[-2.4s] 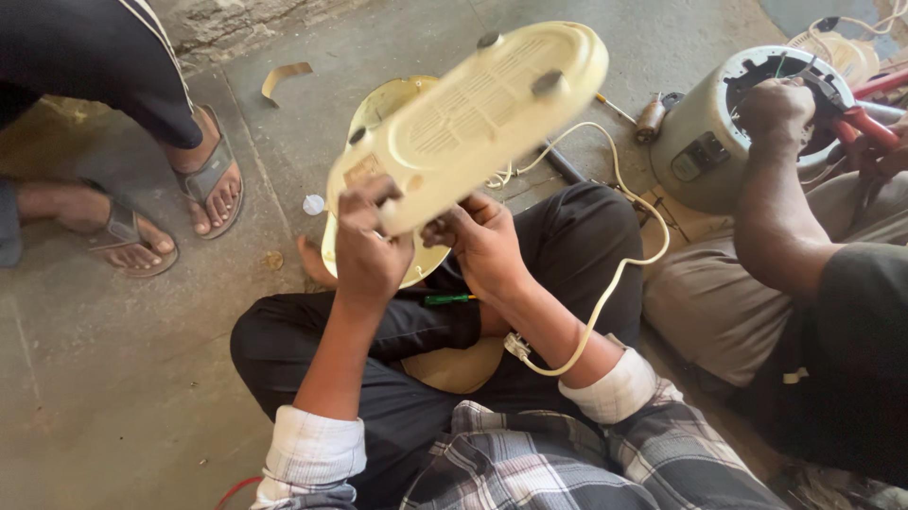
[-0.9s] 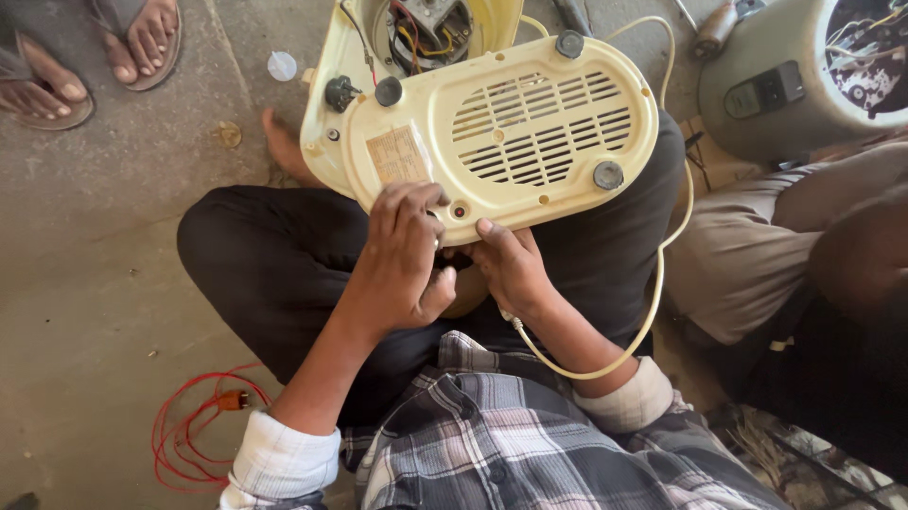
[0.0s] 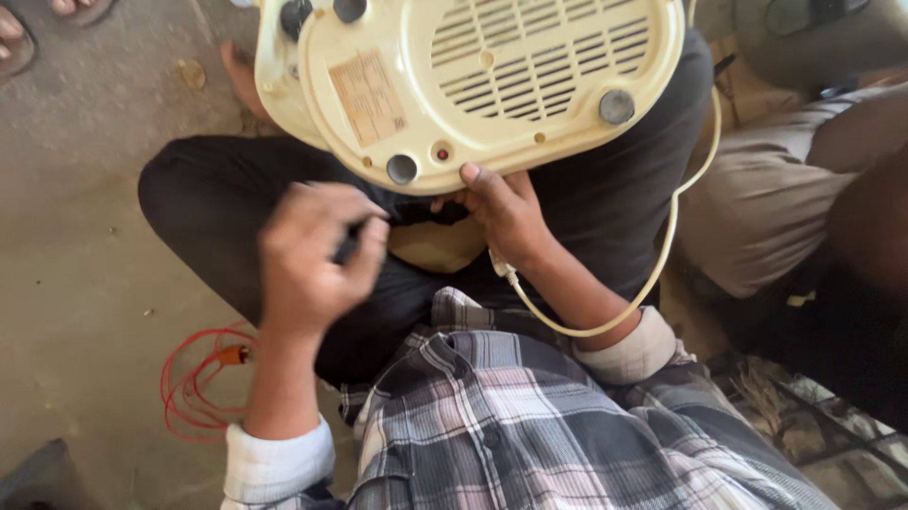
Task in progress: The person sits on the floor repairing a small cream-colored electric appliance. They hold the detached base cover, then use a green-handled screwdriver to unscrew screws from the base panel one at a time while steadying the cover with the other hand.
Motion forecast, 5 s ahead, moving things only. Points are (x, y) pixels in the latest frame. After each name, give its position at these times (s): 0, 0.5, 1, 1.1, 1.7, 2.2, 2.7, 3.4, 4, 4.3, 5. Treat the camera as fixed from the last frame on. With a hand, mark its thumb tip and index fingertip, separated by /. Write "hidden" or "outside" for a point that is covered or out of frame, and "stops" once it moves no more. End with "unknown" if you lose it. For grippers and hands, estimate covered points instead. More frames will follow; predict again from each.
left hand: (376, 219)/(367, 213) (488, 237)/(486, 236) (495, 234)/(497, 232) (495, 233)/(499, 231) (430, 205)/(424, 192) (448, 155)/(440, 139) (450, 177)/(453, 143) (432, 179)/(450, 138) stops
right hand: (471, 165)/(449, 150) (476, 159)/(455, 142) (482, 155)/(460, 133) (482, 154)/(459, 134) (478, 160)/(459, 144) (477, 162)/(456, 150) (480, 160)/(460, 143) (462, 176)/(459, 142) (465, 164)/(467, 149) (463, 166)/(462, 147) (462, 165)/(452, 154)

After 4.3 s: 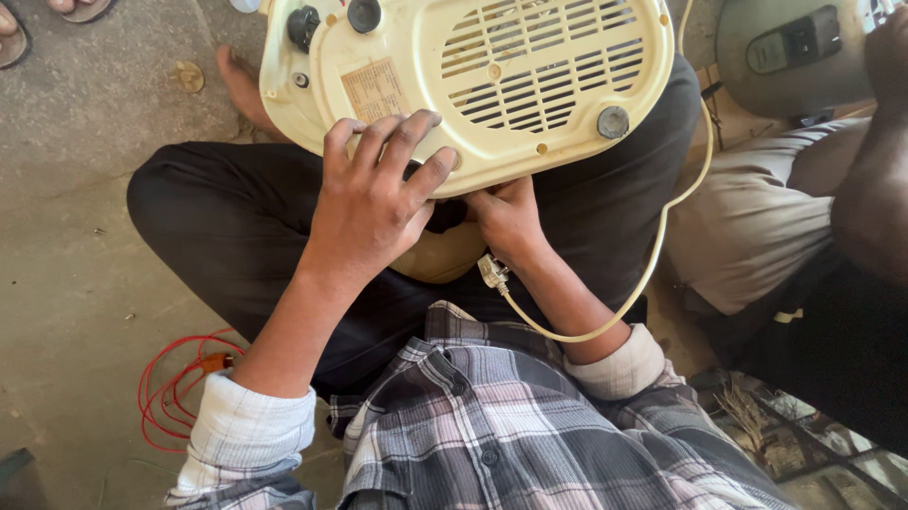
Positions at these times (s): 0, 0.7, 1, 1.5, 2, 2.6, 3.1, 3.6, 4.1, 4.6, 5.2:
green-handled screwdriver: hidden hidden hidden hidden hidden hidden (429, 204) (349, 222) (434, 160) (438, 167) (436, 126)
left hand: (425, 192)/(446, 152) (428, 194)/(443, 151) (430, 195)/(443, 150) (434, 194)/(439, 141) (434, 216)/(422, 195) (445, 194)/(443, 190) (421, 212)/(423, 193) (356, 238)/(338, 204) (452, 166)/(456, 135) (456, 175)/(465, 138) (446, 140)/(463, 109)
right hand: (457, 181)/(457, 162) (456, 180)/(446, 169) (459, 178)/(447, 170) (463, 173)/(451, 154) (463, 173)/(453, 159) (465, 175)/(458, 165) (466, 166)/(454, 163) (465, 164)/(454, 158) (456, 172)/(452, 163) stops

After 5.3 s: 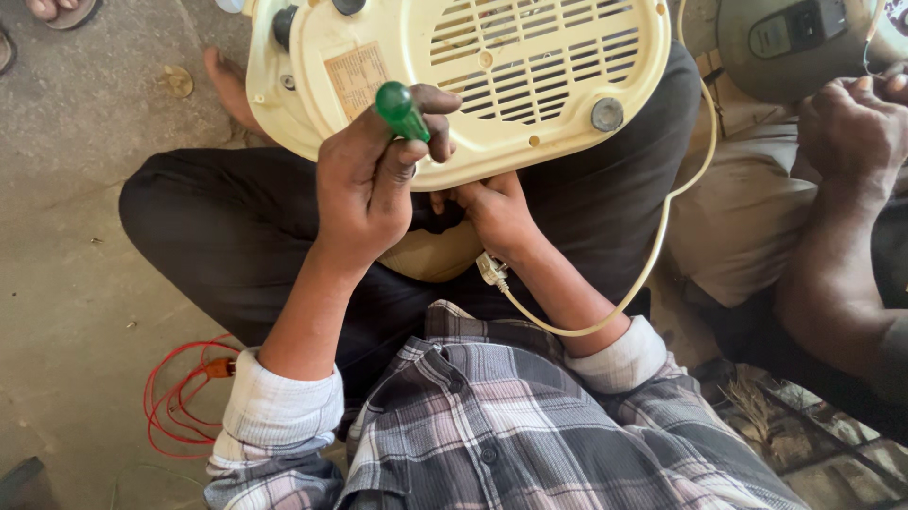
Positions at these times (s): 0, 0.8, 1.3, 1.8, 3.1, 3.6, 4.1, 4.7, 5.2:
green-handled screwdriver: (414, 127) (401, 107) (395, 99) (397, 100) (403, 118) (393, 113) (403, 110) stops
left hand: (426, 141)/(444, 103) (401, 119)/(425, 83) (393, 109)/(418, 73) (399, 114)/(421, 78) (412, 134)/(428, 94) (396, 126)/(416, 88) (407, 122)/(420, 85) (408, 120)/(419, 84) (414, 123)/(425, 91)

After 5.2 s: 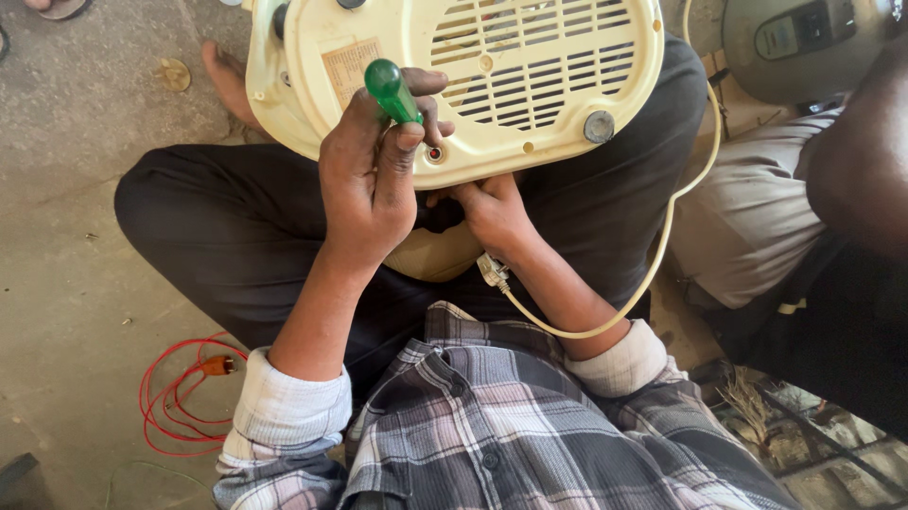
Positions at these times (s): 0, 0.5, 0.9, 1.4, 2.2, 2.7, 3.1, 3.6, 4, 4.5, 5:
cream vented base cover: (481, 72) (482, 72) (477, 71) (478, 74) (471, 74) (469, 79) (464, 89) stops
green-handled screwdriver: (409, 115) (414, 116) (418, 116) (413, 120) (407, 115) (393, 111) (391, 135) (408, 141) (420, 140) (438, 150) (420, 145)
left hand: (414, 125)/(426, 93) (422, 128)/(432, 90) (427, 128)/(435, 87) (419, 131)/(429, 94) (413, 121)/(428, 92) (393, 124)/(409, 83) (391, 149)/(403, 102) (416, 152)/(427, 108) (432, 149)/(441, 104) (449, 159)/(441, 110) (431, 152)/(436, 106)
right hand: (445, 175)/(433, 169) (447, 175)/(435, 168) (447, 170)/(434, 158) (446, 171)/(435, 161) (448, 162)/(433, 141) (441, 156)/(424, 145) (438, 156)/(420, 148) (435, 159)/(416, 141) stops

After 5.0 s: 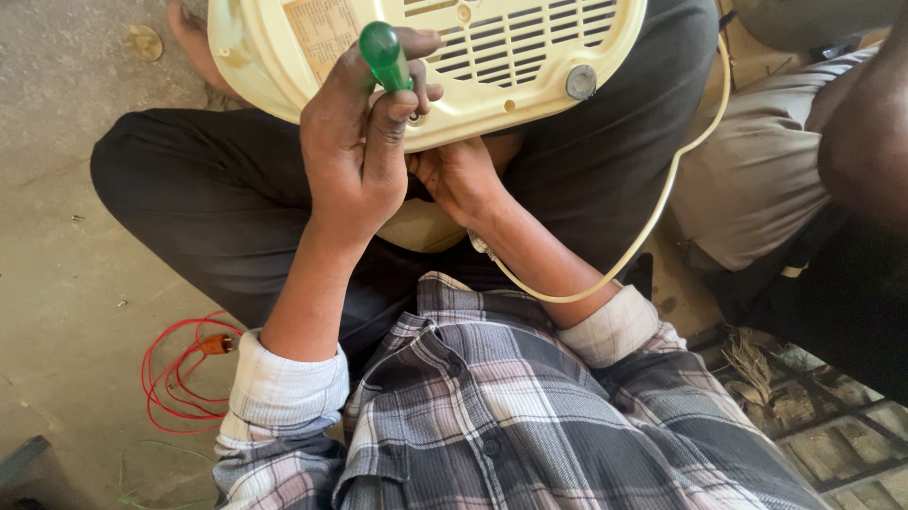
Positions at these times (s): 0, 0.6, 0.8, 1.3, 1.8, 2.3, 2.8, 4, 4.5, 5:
green-handled screwdriver: (399, 85) (396, 77) (397, 79) (390, 79) (402, 83) (409, 89) (397, 83) (372, 162) (376, 157) (367, 164)
left hand: (411, 92)/(416, 40) (409, 84)/(418, 45) (410, 84)/(417, 48) (404, 85)/(410, 42) (417, 85)/(418, 45) (423, 95)/(416, 49) (414, 91)/(420, 44) (392, 152)/(416, 103) (390, 148)/(413, 104) (383, 144)/(411, 106)
right hand: (425, 111)/(406, 94) (426, 109)/(410, 91) (427, 108)/(410, 90) (424, 112)/(406, 91) (432, 107)/(409, 91) (436, 106)/(409, 93) (437, 105)/(408, 94) (428, 123)/(414, 105) (418, 134)/(418, 107) (415, 146)/(418, 105)

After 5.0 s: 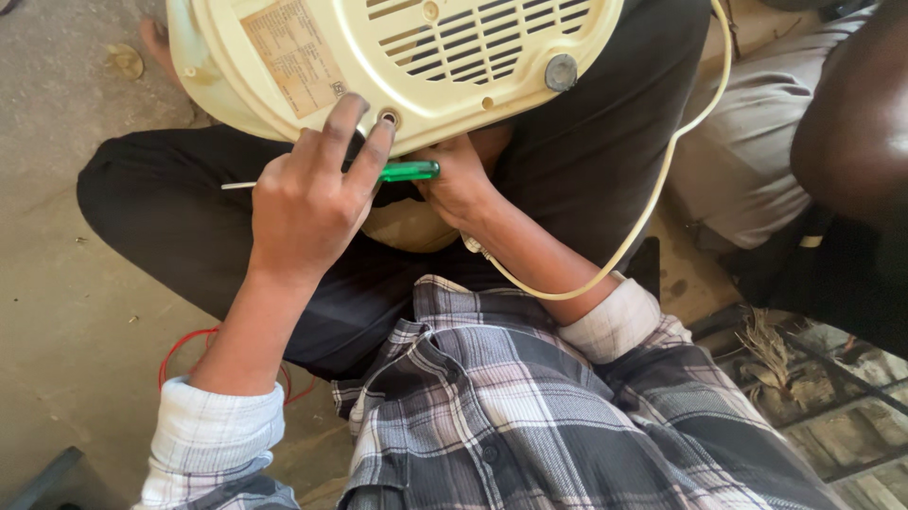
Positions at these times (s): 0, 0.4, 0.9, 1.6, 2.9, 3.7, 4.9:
cream vented base cover: (411, 35) (409, 37) (401, 45) (394, 48) (403, 70) (432, 41) (432, 40)
green-handled screwdriver: (343, 177) (354, 176) (348, 177) (349, 181) (368, 191) (361, 183) (362, 184)
left hand: (360, 155)/(382, 116) (364, 160)/(383, 117) (363, 164)/(384, 121) (349, 162)/(378, 124) (375, 160)/(381, 114) (380, 154)/(375, 96) (394, 152)/(366, 101)
right hand: (401, 148)/(401, 105) (401, 148)/(400, 108) (405, 150)/(407, 111) (395, 131)/(395, 118) (397, 128)/(403, 107) (424, 117)/(425, 93) (419, 111)/(405, 100)

